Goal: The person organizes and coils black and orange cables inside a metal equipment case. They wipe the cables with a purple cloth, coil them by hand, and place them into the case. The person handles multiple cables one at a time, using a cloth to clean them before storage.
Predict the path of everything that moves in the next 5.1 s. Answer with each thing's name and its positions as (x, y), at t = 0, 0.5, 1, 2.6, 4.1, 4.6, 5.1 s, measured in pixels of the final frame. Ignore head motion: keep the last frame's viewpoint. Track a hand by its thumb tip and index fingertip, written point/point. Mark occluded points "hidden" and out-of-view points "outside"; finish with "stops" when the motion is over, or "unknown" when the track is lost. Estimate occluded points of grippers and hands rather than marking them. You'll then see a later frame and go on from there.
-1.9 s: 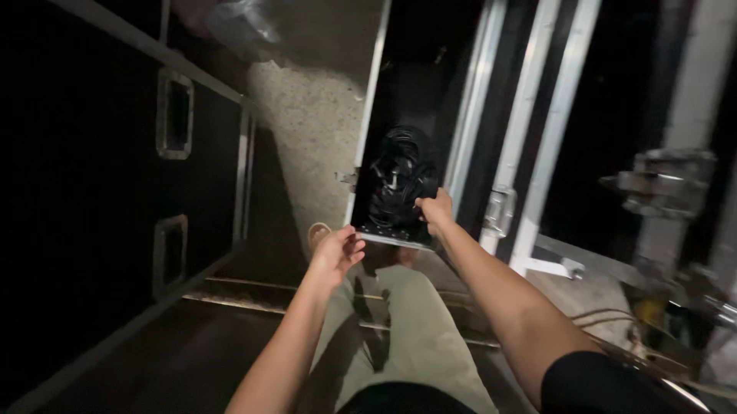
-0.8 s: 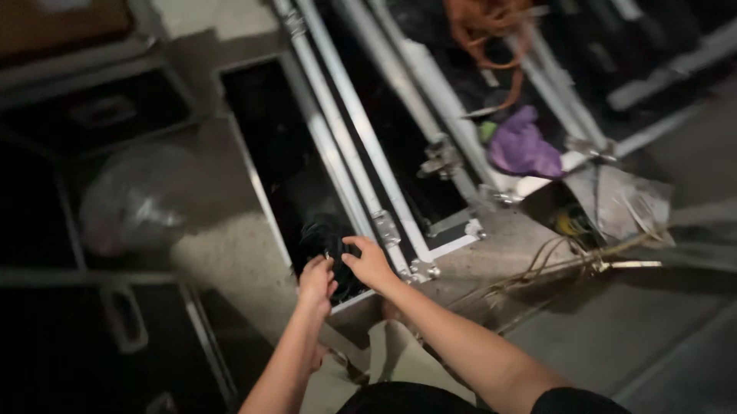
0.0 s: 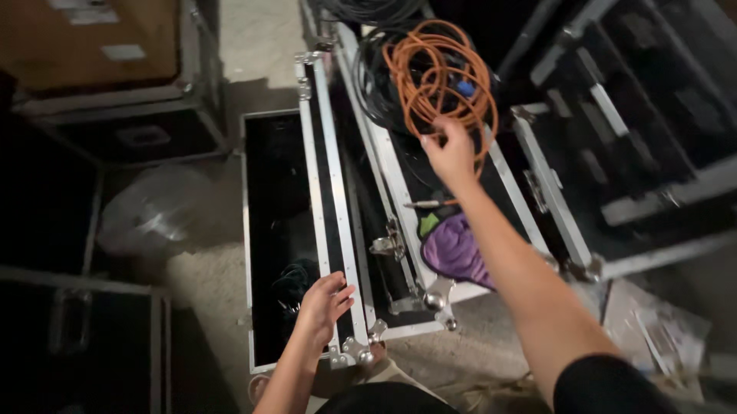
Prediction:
orange cable: (440, 78) (450, 71) (463, 49) (286, 227) (202, 402) (172, 375) (177, 392)
left hand: (336, 278)/(341, 276) (326, 273)/(331, 269) (318, 269)/(325, 267) (221, 307)/(229, 287) (207, 366)/(217, 367) (126, 411)/outside outside
right hand: (423, 141)/(435, 123) (418, 109)/(430, 76) (471, 49)/(475, 41) (308, 104)/(328, 154) (247, 402)/(243, 378) (287, 406)/(284, 398) (234, 373)/(237, 362)

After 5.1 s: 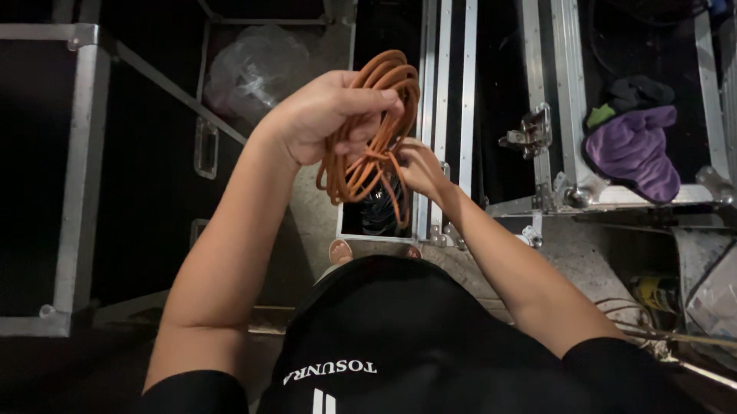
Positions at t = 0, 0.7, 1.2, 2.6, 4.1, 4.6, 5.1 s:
orange cable: (371, 129) (385, 129) (405, 131) (385, 141) (379, 159) (332, 169) (347, 207)
left hand: (393, 97)/(392, 112) (389, 150)/(389, 136) (404, 164)/(405, 141) (370, 146)/(379, 135) (383, 122)/(375, 122) (333, 126)/(334, 126) (328, 159)/(327, 164)
right hand: (386, 161)/(388, 153) (422, 135)/(411, 123) (420, 127)/(409, 119) (438, 124)/(438, 122) (444, 104)/(448, 102) (484, 139)/(472, 170) (639, 127)/(613, 144)

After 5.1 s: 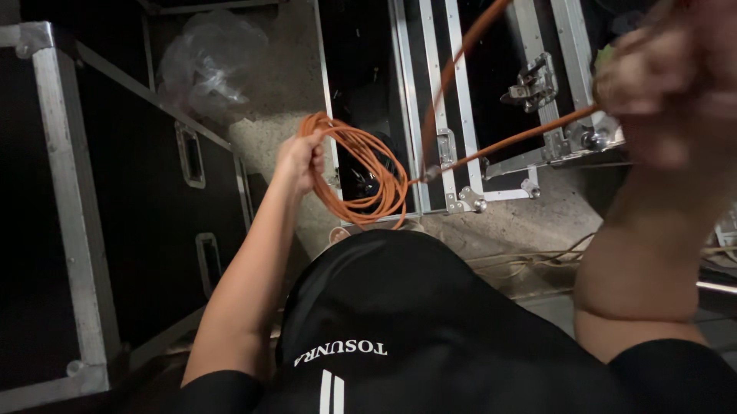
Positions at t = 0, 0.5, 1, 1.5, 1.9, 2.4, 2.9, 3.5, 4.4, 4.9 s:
orange cable: (357, 170) (398, 133) (433, 105) (451, 45) (451, 113) (436, 116) (438, 129) (491, 67) (411, 112) (424, 127)
left hand: (320, 129)/(320, 134) (413, 101)/(415, 101) (450, 65)/(447, 70) (476, 71)/(479, 71) (409, 158)/(413, 145) (384, 80)/(381, 77) (376, 10)/(375, 19) (433, 54)/(427, 18) (405, 95)/(407, 98) (365, 86)/(385, 101)
right hand: (669, 19)/(643, 42) (453, 82)/(448, 90) (463, 110)/(457, 114) (521, 48)/(465, 74) (458, 95)/(441, 93) (482, 108)/(465, 118) (451, 120)/(441, 121) (558, 42)/(517, 60) (462, 142)/(451, 136) (512, 104)/(483, 109)

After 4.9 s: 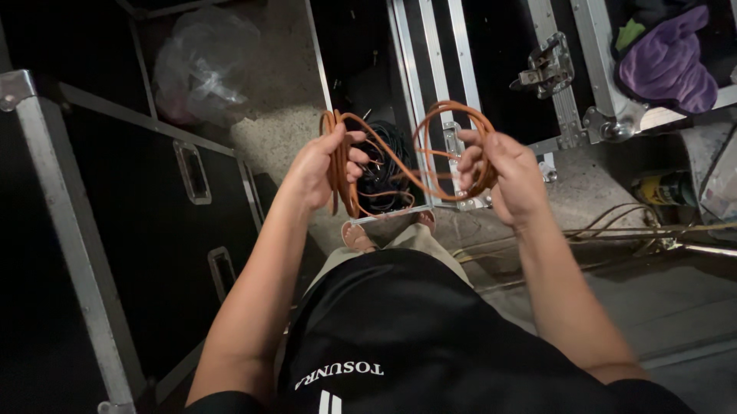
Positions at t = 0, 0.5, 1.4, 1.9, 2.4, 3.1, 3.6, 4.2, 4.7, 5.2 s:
orange cable: (403, 161) (398, 150) (374, 177) (338, 182) (338, 139) (366, 143) (331, 170) (256, 186) (247, 174) (251, 162)
purple and grey cloth: (668, 63) (668, 63) (668, 63) (668, 63) (668, 63) (668, 63) (605, 46) (94, 94) (268, 246) (211, 203)
left hand: (338, 124)/(361, 136) (401, 123)/(411, 141) (346, 130)/(348, 131) (271, 75)/(287, 93) (273, 64)/(308, 76) (371, 170)/(391, 186) (322, 170)/(335, 162) (223, 185)/(242, 179) (216, 189)/(239, 186) (275, 187)/(272, 192)
right hand: (492, 134)/(463, 137) (534, 107)/(513, 113) (710, 32)/(677, 46) outside (315, 182)/(318, 190) (498, 50)/(501, 48) (612, 22)/(613, 20) (409, 54)/(380, 33) (366, 187)/(345, 186) (286, 176)/(276, 182)

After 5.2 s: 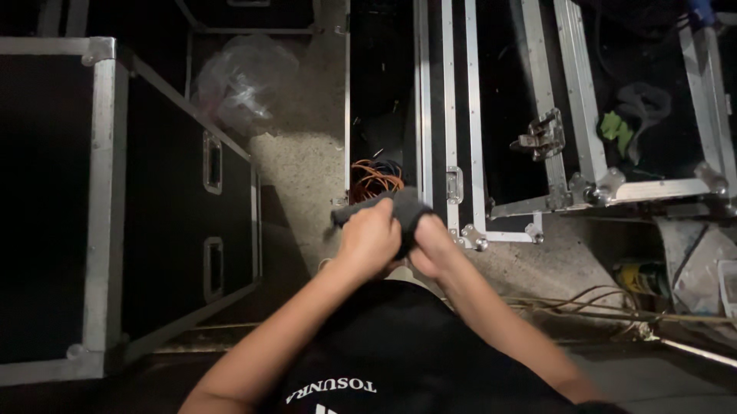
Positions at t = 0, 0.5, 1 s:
orange cable: (375, 184) (390, 204) (392, 174)
purple and grey cloth: (391, 213) (458, 131) (442, 177)
left hand: (398, 211)/(389, 216) (302, 315)/(302, 333) (439, 199)/(434, 225)
right hand: (401, 203)/(389, 207) (467, 100)/(449, 103) (449, 140)/(426, 144)

